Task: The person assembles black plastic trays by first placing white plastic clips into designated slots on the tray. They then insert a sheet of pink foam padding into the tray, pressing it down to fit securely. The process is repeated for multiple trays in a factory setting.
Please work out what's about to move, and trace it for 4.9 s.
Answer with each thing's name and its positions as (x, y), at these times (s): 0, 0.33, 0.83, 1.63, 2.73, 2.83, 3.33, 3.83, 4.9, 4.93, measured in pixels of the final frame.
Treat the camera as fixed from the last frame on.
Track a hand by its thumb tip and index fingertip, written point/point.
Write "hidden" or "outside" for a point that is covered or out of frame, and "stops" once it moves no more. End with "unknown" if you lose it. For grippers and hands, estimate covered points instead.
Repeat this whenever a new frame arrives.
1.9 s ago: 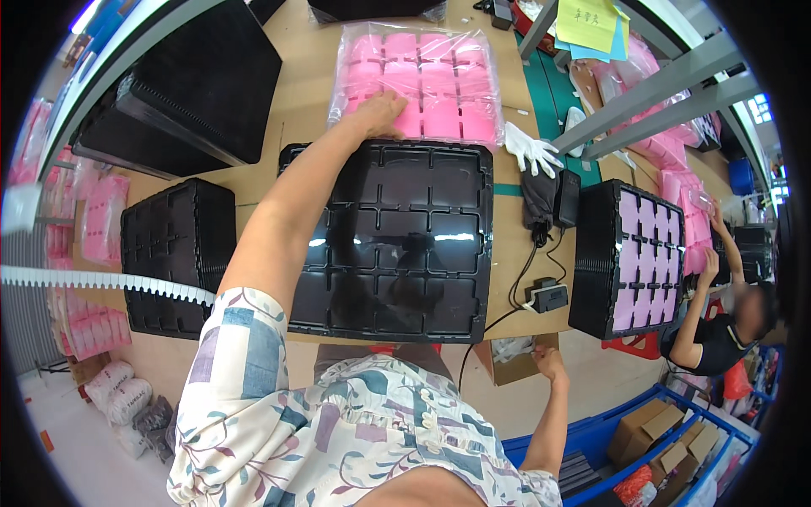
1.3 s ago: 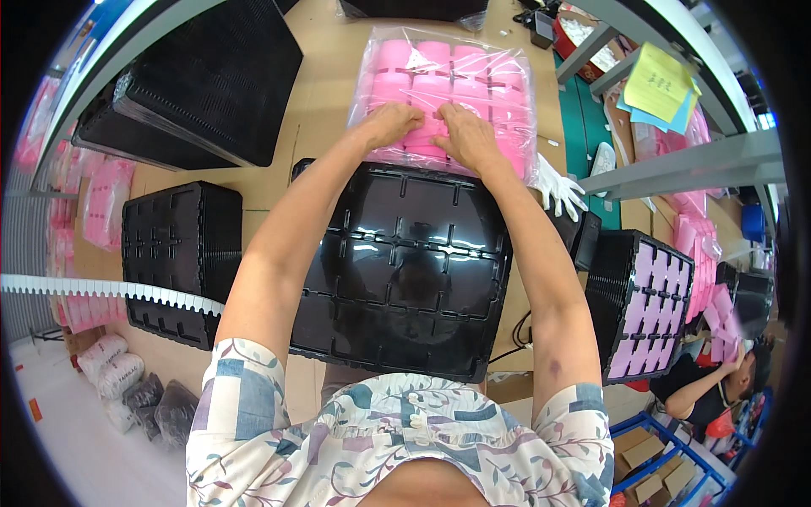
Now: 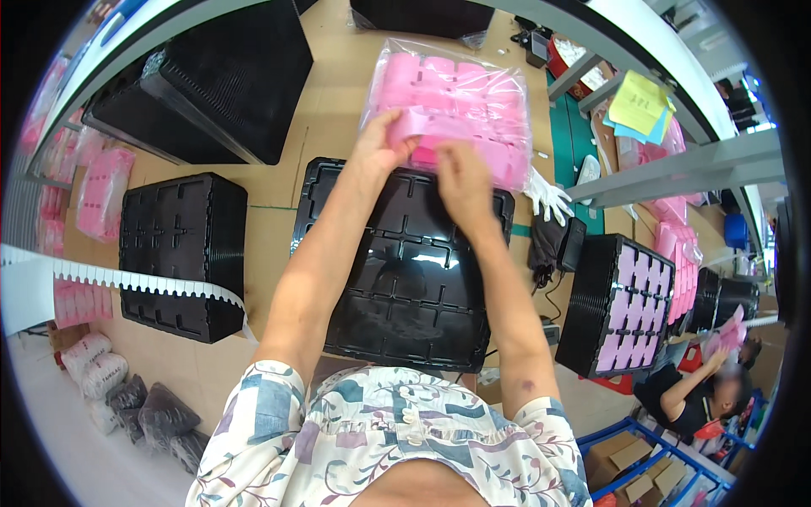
pink foam sheet: (450, 120) (450, 145) (427, 225) (397, 292) stops
left hand: (399, 105)/(405, 111) (374, 154)/(377, 145) (336, 234)/(335, 222) (310, 303)/(302, 284) (309, 305)/(296, 278) (310, 306)/(298, 280) (305, 315)/(297, 288) (307, 306)/(298, 280) (305, 304)/(302, 287) (304, 303)/(302, 288)
right hand: (440, 150)/(440, 139) (493, 166)/(482, 153) (496, 275)/(493, 273) (477, 329)/(494, 310) (475, 328)/(494, 309) (475, 328)/(496, 307) (480, 328)/(498, 304) (479, 326)/(496, 308) (475, 327)/(494, 323) (475, 328)/(495, 325)

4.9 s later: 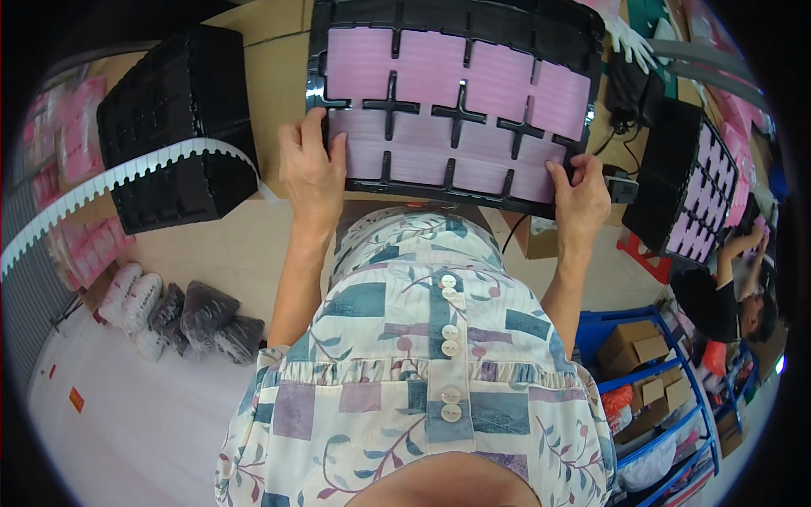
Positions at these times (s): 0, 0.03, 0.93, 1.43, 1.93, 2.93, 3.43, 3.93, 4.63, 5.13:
pink foam sheet: (456, 114) (457, 113) (454, 114) (449, 115) (452, 112) (460, 85) (456, 80) stops
black plastic tray: (457, 95) (457, 95) (457, 95) (457, 95) (457, 95) (457, 95) (457, 95) (457, 95) (457, 95) (459, 79)
left hand: (333, 137)/(326, 114) (332, 136)/(327, 115) (370, 198)/(374, 157) (349, 190)/(355, 157) (371, 106)/(377, 71) outside (512, 89)/(525, 47) (460, 82)/(457, 24) (388, 35)/outside (367, 3)/outside
right hand: (552, 164)/(575, 163) (552, 165)/(575, 166) (528, 221)/(535, 186) (534, 214)/(545, 187) (547, 140)/(551, 115) (574, 55)/(582, 55) (568, 18)/(576, 14) (546, 84)/(551, 61) (550, 60)/(575, 39) (559, 52)/(587, 35)

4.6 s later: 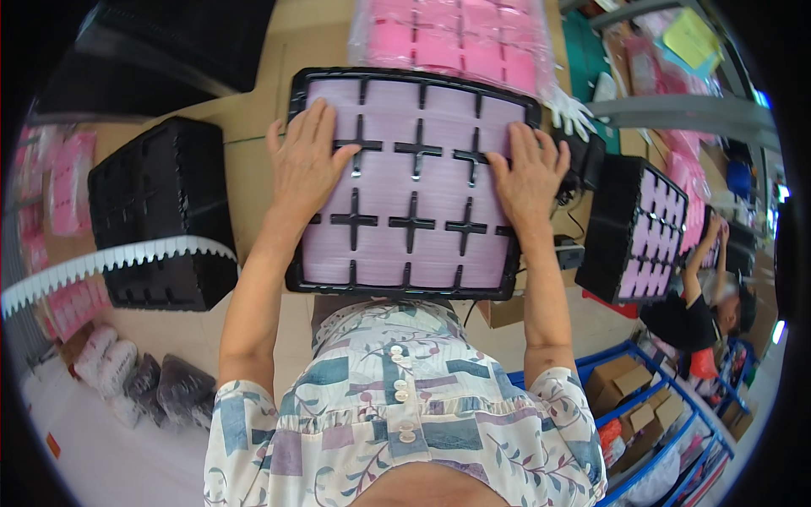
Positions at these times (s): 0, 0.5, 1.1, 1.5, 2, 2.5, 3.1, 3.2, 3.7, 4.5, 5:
pink foam sheet: (414, 183) (413, 182) (414, 184) (572, 244) (631, 242) (636, 234) (639, 237) (640, 235) (641, 228) (654, 245) (654, 245)
black plastic tray: (414, 183) (413, 182) (414, 183) (565, 243) (628, 242) (633, 235) (637, 237) (638, 235) (639, 229) (654, 245) (654, 245)
long white strip of tabs: (120, 256) (120, 256) (120, 256) (120, 256) (120, 256) (120, 256) (120, 256) (120, 256) (120, 256) (120, 224) (215, 174)
left hand: (352, 146)/(331, 108) (334, 113)/(326, 87) (303, 184)/(283, 155) (490, 241)/(497, 181) (611, 237)/(619, 195) (621, 239)/(626, 197) (619, 244)/(623, 201) (622, 242)/(625, 198) (622, 239)/(624, 194) (164, 219)/(162, 220) (303, 286)/(304, 243)
right hand: (493, 153)/(516, 128) (502, 144)/(527, 122) (522, 210)/(529, 206) (642, 285)/(651, 280) (663, 267)/(668, 266) (669, 252)/(674, 246) (670, 254)/(675, 247) (670, 252)/(675, 246) (669, 246)/(674, 241) (388, 231)/(370, 222) (269, 192)/(263, 204)

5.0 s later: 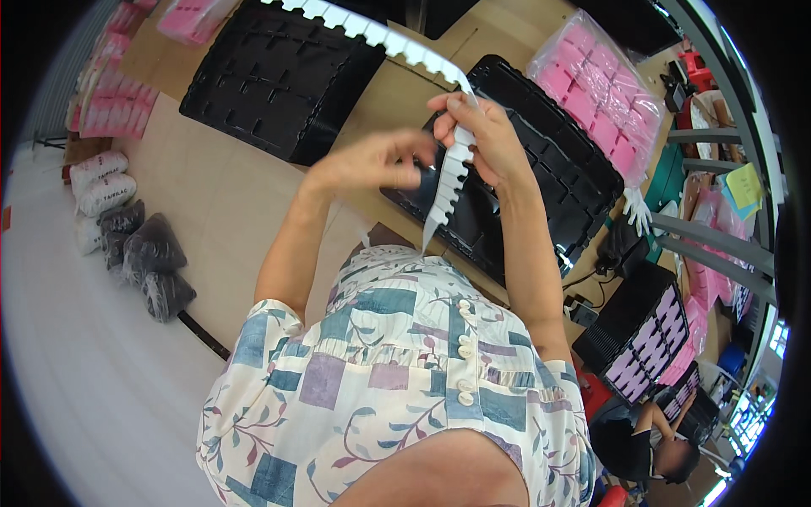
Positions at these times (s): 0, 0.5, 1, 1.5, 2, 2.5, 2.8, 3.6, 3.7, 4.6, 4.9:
long white strip of tabs: (424, 60) (472, 178) (461, 119) (475, 132) (407, 120) (295, 65) (287, 46) (352, 85) (346, 99) (352, 106) (349, 111)
red plastic stool: hidden (360, 311) (348, 317) (343, 275) hidden hidden hidden hidden hidden hidden hidden
small white tab: hidden hidden hidden hidden hidden hidden hidden (412, 209) (411, 222) (430, 180) (432, 179)
left hand: (419, 186)/(432, 160) (365, 283)/(363, 273) (389, 303)/(388, 300) (376, 238)/(378, 236) (390, 195)/(398, 184) (395, 195)/(399, 189) (405, 210)/(412, 208) (410, 201)/(414, 204) (407, 210)/(410, 213) (403, 206)/(405, 202) (405, 207)/(407, 204)
right hand: (449, 103)/(432, 108) (447, 148)/(436, 137) (429, 145)/(421, 141) (422, 88)/(409, 107) (355, 138)/(355, 127) (414, 211)/(418, 207) (418, 219)/(421, 216) (418, 226)/(421, 226) (418, 237)/(418, 235) (437, 178)/(446, 174) (439, 177)/(445, 175)

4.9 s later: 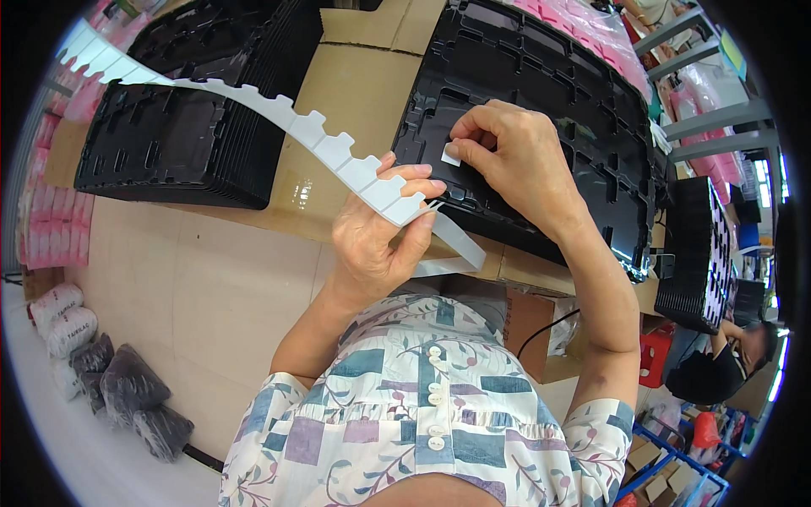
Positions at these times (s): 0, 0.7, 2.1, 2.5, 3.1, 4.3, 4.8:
long white strip of tabs: (285, 117) (285, 113) (315, 84) (310, 90) (306, 79) (336, 38) (328, 40)
small white tab: hidden hidden (439, 182) (452, 186) (446, 204) (478, 19) (482, 39)
left hand: (428, 211)/(432, 201) (426, 213)/(430, 206) (427, 177)/(432, 174) (432, 172)/(439, 178) (426, 147)/(454, 157) (462, 167)/(466, 153) (465, 171)/(468, 157)
right hand: (462, 145)/(467, 142) (459, 152)/(468, 148) (457, 180)/(465, 177) (476, 204)/(476, 200) (482, 217)/(473, 216) (485, 14)/(493, 12) (481, 10)/(489, 8)

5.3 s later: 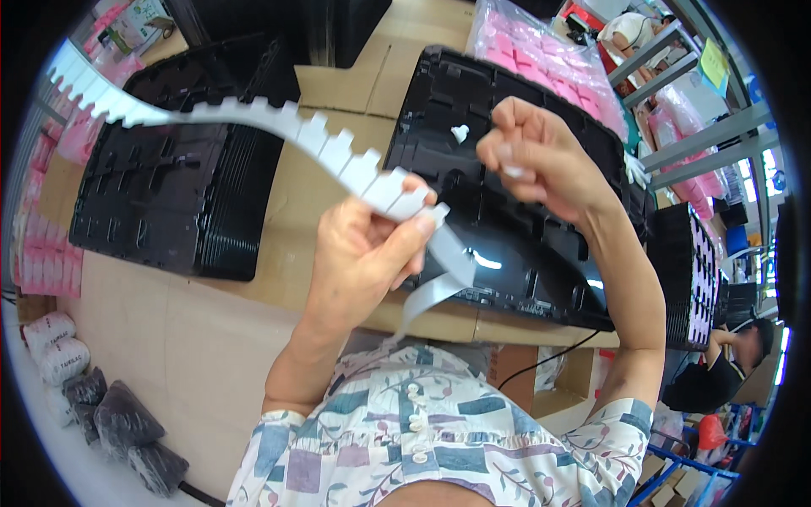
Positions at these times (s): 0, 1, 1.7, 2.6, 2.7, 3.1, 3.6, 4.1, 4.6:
long white strip of tabs: (298, 129) (314, 144) (337, 178) (336, 200) (337, 201) (344, 186) (343, 193) (343, 188) (357, 182)
small white tab: hidden (473, 251) (603, 151) (599, 151) (600, 150) (602, 149) (599, 148) (596, 146) (656, 148)
left hand: (423, 218)/(429, 199) (451, 205)/(473, 225) (451, 248)/(458, 264) (449, 255)/(454, 268) (449, 258)/(453, 269) (449, 252)/(452, 269) (446, 253)/(450, 267) (442, 249)/(447, 263) (443, 247)/(443, 256)
right hand: (503, 148)/(510, 136) (488, 263)/(491, 264) (608, 147)/(611, 153) (605, 146)/(608, 144) (598, 148)/(603, 148) (620, 135)/(621, 136) (595, 141)/(602, 143) (599, 145)/(601, 145) (653, 144)/(645, 145)

